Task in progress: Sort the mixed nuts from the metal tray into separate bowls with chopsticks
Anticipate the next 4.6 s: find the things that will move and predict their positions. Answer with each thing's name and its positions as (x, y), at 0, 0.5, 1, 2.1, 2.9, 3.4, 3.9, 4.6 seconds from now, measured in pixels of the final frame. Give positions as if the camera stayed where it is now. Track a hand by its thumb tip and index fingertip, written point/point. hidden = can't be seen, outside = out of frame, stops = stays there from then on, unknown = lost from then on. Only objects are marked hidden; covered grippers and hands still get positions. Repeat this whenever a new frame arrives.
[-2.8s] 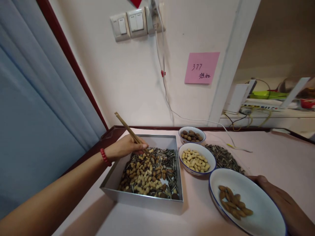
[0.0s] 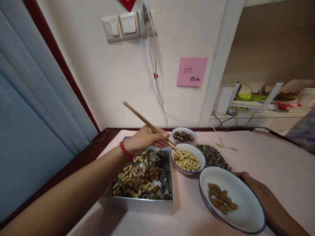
pair of wooden chopsticks: (151, 126) (137, 127) (128, 140) (135, 144) (148, 123) (150, 126) (129, 144) (128, 142)
left hand: (172, 136)/(171, 137) (158, 136)/(158, 138) (141, 151)/(141, 152) (144, 156)/(144, 156) (170, 136)/(170, 137) (171, 137)/(171, 138) (143, 157)/(143, 157) (142, 155)/(140, 158)

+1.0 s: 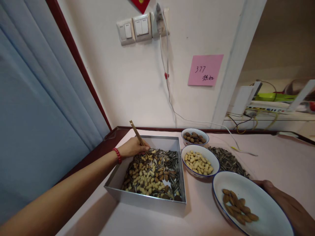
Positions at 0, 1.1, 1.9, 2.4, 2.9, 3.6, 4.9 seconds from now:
pair of wooden chopsticks: (139, 138) (145, 143) (160, 122) (162, 125) (140, 141) (139, 140) (133, 135)
left hand: (151, 150)/(151, 150) (154, 154)/(154, 155) (182, 136)/(182, 137) (183, 137)/(183, 138) (153, 156)/(153, 155) (152, 154)/(150, 156) (149, 148)/(149, 148)

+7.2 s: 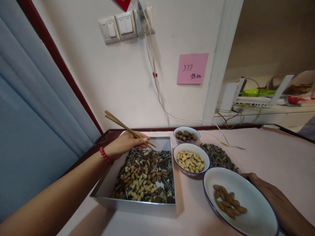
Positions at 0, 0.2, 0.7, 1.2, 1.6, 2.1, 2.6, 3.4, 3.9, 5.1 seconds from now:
pair of wooden chopsticks: (130, 130) (130, 138) (134, 140) (135, 143) (136, 143) (130, 137) (161, 125) (144, 147) (142, 144) (142, 143)
left hand: (150, 139)/(150, 139) (145, 147)/(145, 147) (146, 153)/(146, 154) (145, 154)/(147, 154) (146, 154)/(147, 154) (145, 149)/(144, 150) (182, 138)/(182, 138) (156, 161)/(157, 161) (155, 155)/(156, 155) (155, 154)/(155, 155)
right hand: (247, 173)/(234, 180) (247, 175)/(236, 179) (247, 177)/(237, 179) (246, 176)/(239, 182) (244, 181)/(237, 181) (247, 175)/(238, 181) stops

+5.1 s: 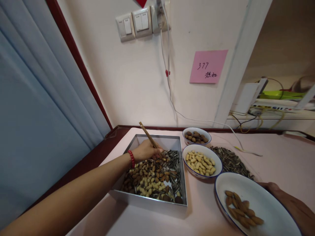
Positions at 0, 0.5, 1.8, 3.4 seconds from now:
pair of wooden chopsticks: (151, 140) (150, 141) (169, 128) hidden
left hand: (164, 151)/(164, 153) (163, 153)/(163, 153) (189, 137)/(189, 141) unknown

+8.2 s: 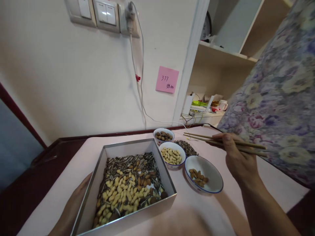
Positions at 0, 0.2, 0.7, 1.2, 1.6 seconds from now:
pair of wooden chopsticks: (221, 142) (208, 146) (163, 164) (161, 163) (183, 157)
right hand: (223, 134)/(213, 138) (213, 137)/(202, 141) (157, 157)/(162, 169) (156, 156)/(160, 168) (185, 147)/(178, 155)

